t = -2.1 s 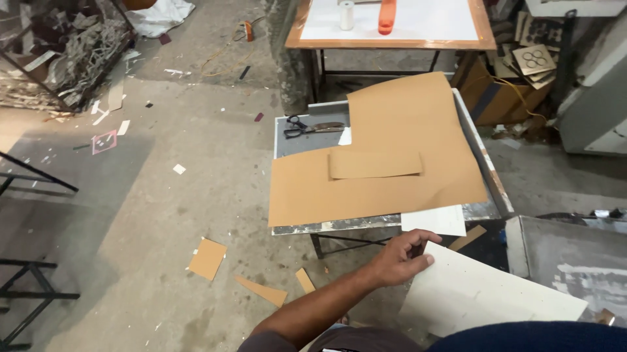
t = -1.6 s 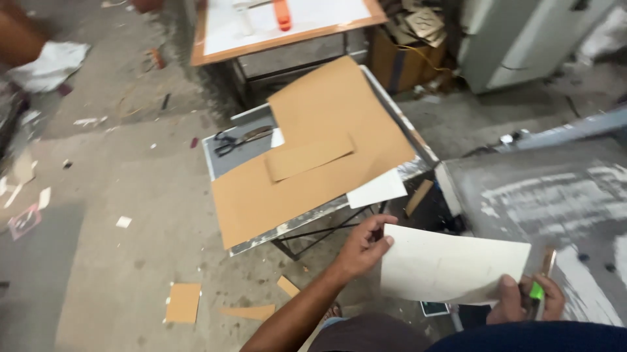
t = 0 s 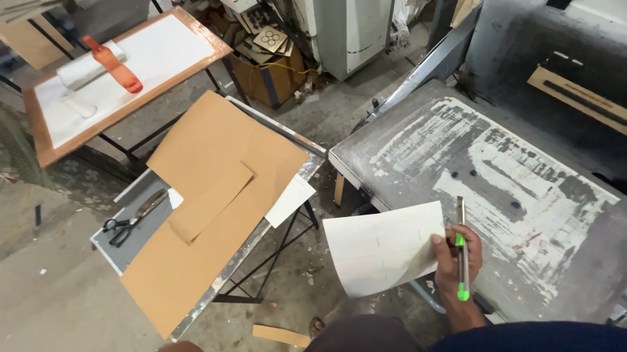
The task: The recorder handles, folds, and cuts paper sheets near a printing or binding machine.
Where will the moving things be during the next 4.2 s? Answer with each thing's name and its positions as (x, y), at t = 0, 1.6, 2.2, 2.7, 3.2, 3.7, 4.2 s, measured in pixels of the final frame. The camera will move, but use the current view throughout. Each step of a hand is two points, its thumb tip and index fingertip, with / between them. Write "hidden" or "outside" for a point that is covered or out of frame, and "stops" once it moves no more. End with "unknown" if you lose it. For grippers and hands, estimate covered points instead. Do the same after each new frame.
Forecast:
cream printed paper sheet: (385, 246) hidden hidden hidden (361, 228) (340, 236) (344, 232)
green and silver utility knife: (461, 249) hidden hidden hidden (425, 208) (455, 216) (380, 258)

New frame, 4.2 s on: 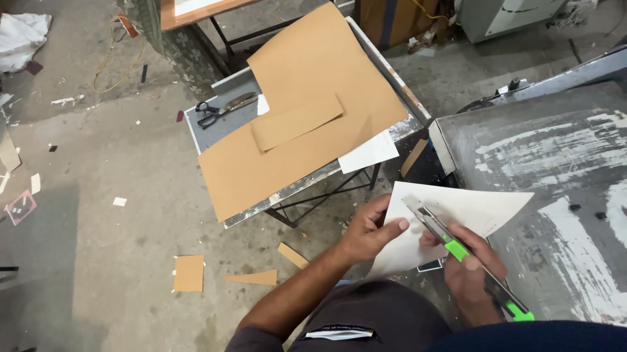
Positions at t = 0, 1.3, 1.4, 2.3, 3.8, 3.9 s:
cream printed paper sheet: (439, 217) (433, 220) (434, 221) (431, 218) (420, 237) (419, 236)
green and silver utility knife: (468, 260) (470, 261) (471, 262) (461, 263) (485, 278) (503, 283)
right hand: (469, 258)/(453, 228) (470, 253)/(455, 224) (470, 253)/(456, 225) (457, 254)/(450, 226) (490, 273)/(471, 243) (511, 281)/(492, 248)

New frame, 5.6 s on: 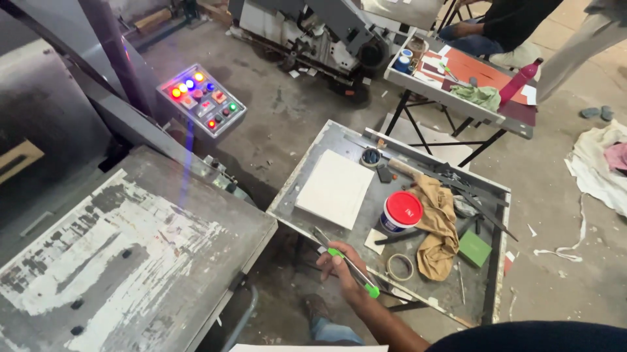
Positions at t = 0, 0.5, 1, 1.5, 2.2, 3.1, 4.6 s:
cream printed paper sheet: hidden hidden (211, 327) (201, 303) (226, 291) (241, 282) (232, 252)
green and silver utility knife: (346, 263) (348, 238) (358, 254) (369, 251) (362, 238) (365, 225) (365, 225)
right hand: (336, 258)/(330, 244) (339, 234)/(333, 223) (348, 259)/(353, 244) (368, 257)/(364, 243) (362, 244)/(359, 231) (305, 248)/(295, 227) (261, 234)/(256, 229)

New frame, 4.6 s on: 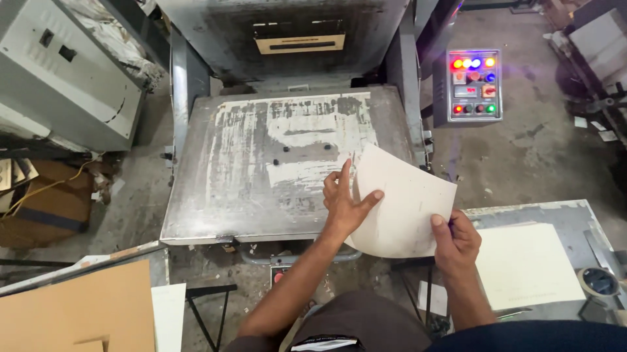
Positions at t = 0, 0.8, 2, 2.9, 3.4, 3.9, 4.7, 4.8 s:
cream printed paper sheet: (400, 205) (368, 196) (385, 232) (389, 240) (382, 233) (390, 227) (395, 186) (406, 193)
left hand: (382, 198)/(345, 162) (352, 232)/(366, 193) (375, 227)/(379, 209) (381, 242)/(387, 215) (379, 226)/(386, 200) (383, 217)/(382, 182) (381, 212)/(383, 200) (378, 210)/(380, 202)
right hand: (437, 219)/(435, 211) (377, 228)/(381, 219) (394, 211)/(395, 203) (409, 207)/(411, 209) (425, 194)/(420, 201) (426, 190)/(422, 196) (404, 195)/(400, 200) (401, 199)/(400, 201)

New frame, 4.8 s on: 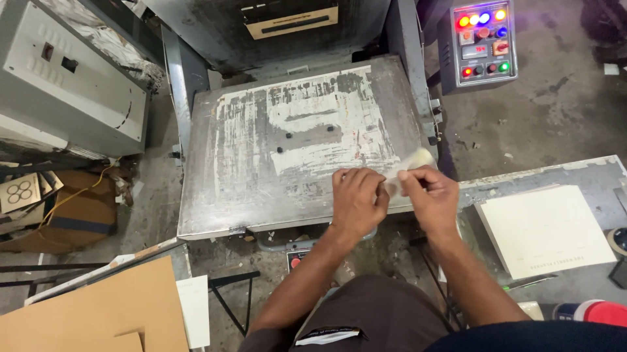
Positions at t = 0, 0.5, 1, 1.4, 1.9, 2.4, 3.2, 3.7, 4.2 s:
cream printed paper sheet: (409, 168) (388, 215) (391, 218) (394, 220) (395, 220) (394, 216) stops
left hand: (381, 188)/(382, 180) (380, 201)/(383, 193) (388, 198)/(387, 195) (389, 202)/(386, 199) (390, 204)/(389, 201) (391, 199)/(390, 194) (387, 192)/(387, 189) (390, 190)/(390, 189) (404, 190)/(403, 186)
right hand: (405, 175)/(404, 177) (408, 191)/(408, 192) (411, 193)/(410, 194) (413, 195)/(413, 193) (416, 195)/(415, 192) (420, 187)/(420, 191) (423, 193)/(421, 192) (421, 192)/(419, 190) (425, 187)/(422, 187)

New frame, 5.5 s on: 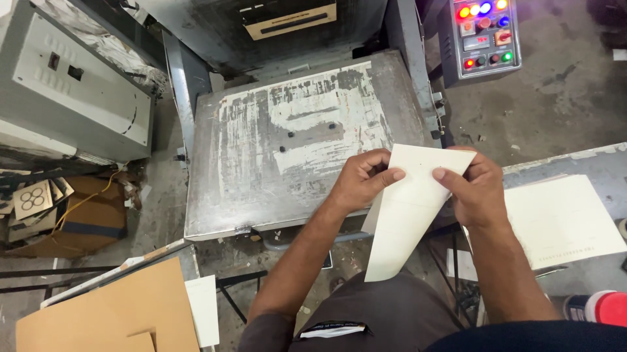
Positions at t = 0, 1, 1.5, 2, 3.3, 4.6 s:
cream printed paper sheet: (409, 203) (413, 202) (423, 204) (428, 205) (424, 197) (395, 195)
left hand: (401, 174)/(401, 173) (399, 169)/(395, 172) (398, 169)/(404, 169) (404, 170)/(413, 156) (404, 170)/(402, 149) (407, 162)/(404, 159)
right hand: (441, 172)/(446, 155) (438, 177)/(444, 161) (448, 165)/(458, 137) (468, 164)/(467, 134) (463, 169)/(475, 153) (441, 157)/(440, 156)

